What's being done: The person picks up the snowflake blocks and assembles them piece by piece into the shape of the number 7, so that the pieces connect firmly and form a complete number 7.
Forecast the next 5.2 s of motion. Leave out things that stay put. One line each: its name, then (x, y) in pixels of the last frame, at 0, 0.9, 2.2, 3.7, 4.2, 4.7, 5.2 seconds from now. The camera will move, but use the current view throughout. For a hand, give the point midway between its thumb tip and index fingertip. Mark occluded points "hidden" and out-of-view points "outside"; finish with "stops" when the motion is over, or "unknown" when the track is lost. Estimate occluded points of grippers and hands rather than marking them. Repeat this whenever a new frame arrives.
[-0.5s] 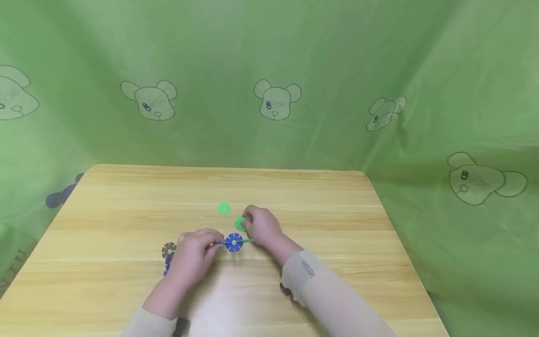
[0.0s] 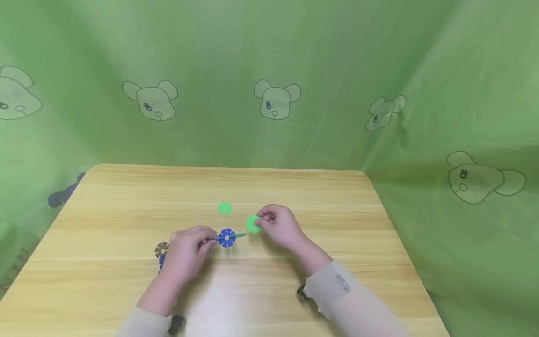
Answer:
light green snowflake block: (253, 224) (256, 234) (256, 237) (248, 243) (240, 237) stops
green snowflake block: (225, 208) (225, 208) (225, 208) (225, 208) (225, 208) (224, 205) (236, 212)
left hand: (232, 238) (233, 238) (247, 240) (245, 244) (237, 240) stops
right hand: (270, 220) (272, 229) (271, 231) (266, 212) (243, 203) (239, 206) (248, 211)

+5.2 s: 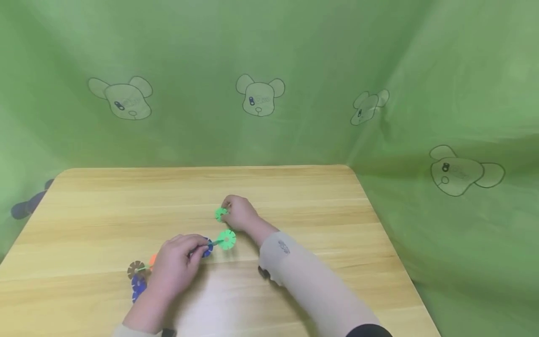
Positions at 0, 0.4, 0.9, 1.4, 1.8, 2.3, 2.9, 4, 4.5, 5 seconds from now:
multicolored snowflake block assembly: (207, 247) (206, 246) (208, 246) (210, 247) (211, 248) (215, 249) (216, 253) (210, 252) (218, 257) (220, 242)
light green snowflake block: (227, 240) (225, 238) (227, 239) (229, 238) (231, 239) (233, 241) (235, 244) (234, 246) (242, 257) (251, 253)
green snowflake block: (221, 214) (242, 223) (244, 232) (243, 233) (245, 235) (247, 236) (250, 239) (246, 242) (256, 256) (264, 256)
left hand: (222, 243) (221, 242) (223, 242) (225, 243) (227, 243) (230, 244) (232, 247) (238, 246) (248, 255) (231, 238)
right hand: (235, 211) (257, 219) (260, 228) (260, 231) (262, 233) (263, 236) (263, 238) (260, 243) (258, 247) (265, 247)

